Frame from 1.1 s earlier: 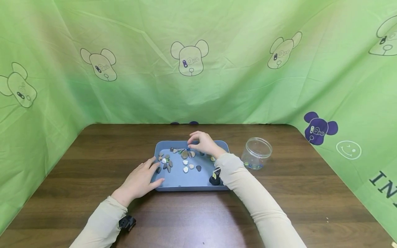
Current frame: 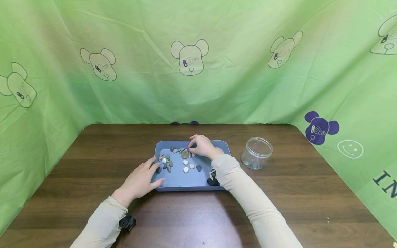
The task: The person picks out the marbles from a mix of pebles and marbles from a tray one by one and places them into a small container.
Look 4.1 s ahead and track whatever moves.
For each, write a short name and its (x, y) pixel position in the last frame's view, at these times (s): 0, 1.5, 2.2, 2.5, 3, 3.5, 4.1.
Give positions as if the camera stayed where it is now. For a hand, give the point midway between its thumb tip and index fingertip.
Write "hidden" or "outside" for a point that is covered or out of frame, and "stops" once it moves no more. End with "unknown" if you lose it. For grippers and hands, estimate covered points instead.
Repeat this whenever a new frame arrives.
dark glass marble: (189, 149) (187, 143) (191, 138) (194, 137) (201, 138) (211, 138) (228, 137)
right hand: (199, 149) (198, 142) (202, 138) (205, 137) (212, 136) (223, 137) (239, 136)

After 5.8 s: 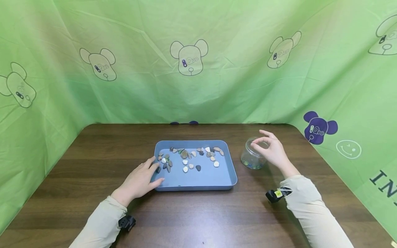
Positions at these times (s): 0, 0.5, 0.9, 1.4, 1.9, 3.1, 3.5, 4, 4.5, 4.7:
right hand: (263, 145) (263, 147) (263, 148) (263, 143) (250, 134) (208, 133) (196, 139) (191, 141) (190, 145) (189, 148)

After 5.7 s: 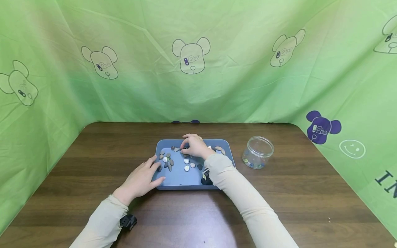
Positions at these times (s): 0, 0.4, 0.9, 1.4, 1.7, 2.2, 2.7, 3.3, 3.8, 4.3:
green glass marble: (181, 151) (181, 150) (181, 145) (183, 143) (184, 142) (189, 141) (199, 139) (209, 139) (218, 139) (230, 139)
right hand: (192, 151) (191, 150) (191, 146) (194, 143) (196, 142) (201, 141) (210, 139) (221, 139) (230, 139) (242, 139)

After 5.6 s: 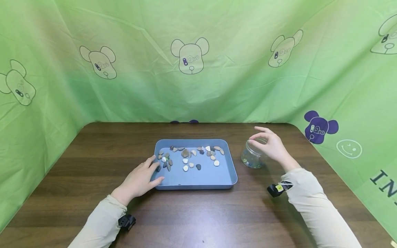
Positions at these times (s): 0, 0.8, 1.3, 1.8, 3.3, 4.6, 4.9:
right hand: (260, 141) (262, 144) (261, 146) (261, 147) (220, 136) (193, 142) (189, 144)

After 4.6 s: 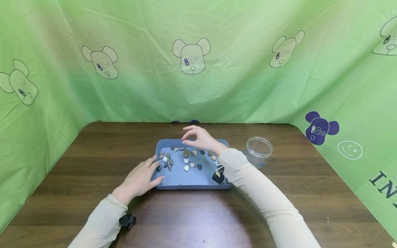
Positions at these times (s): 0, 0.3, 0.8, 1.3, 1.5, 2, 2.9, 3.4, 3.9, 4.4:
green glass marble: (168, 156) (168, 156) (168, 156) (168, 156) (168, 156) (167, 157) (171, 156) (169, 153) (171, 148) (175, 145)
right hand: (194, 142) (190, 144) (183, 150) (180, 155) (179, 157) (178, 158) (181, 158) (180, 154) (182, 150) (186, 146)

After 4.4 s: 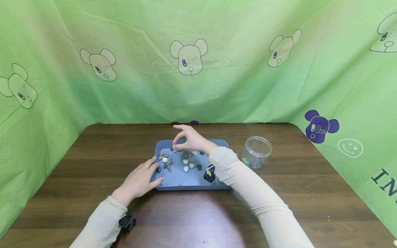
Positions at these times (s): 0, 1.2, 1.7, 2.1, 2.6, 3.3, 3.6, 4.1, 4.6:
green glass marble: (174, 146) (187, 144) (191, 143) (196, 142) (202, 141) (211, 141) (216, 141) (226, 141) (234, 142)
right hand: (185, 147) (198, 144) (202, 144) unknown

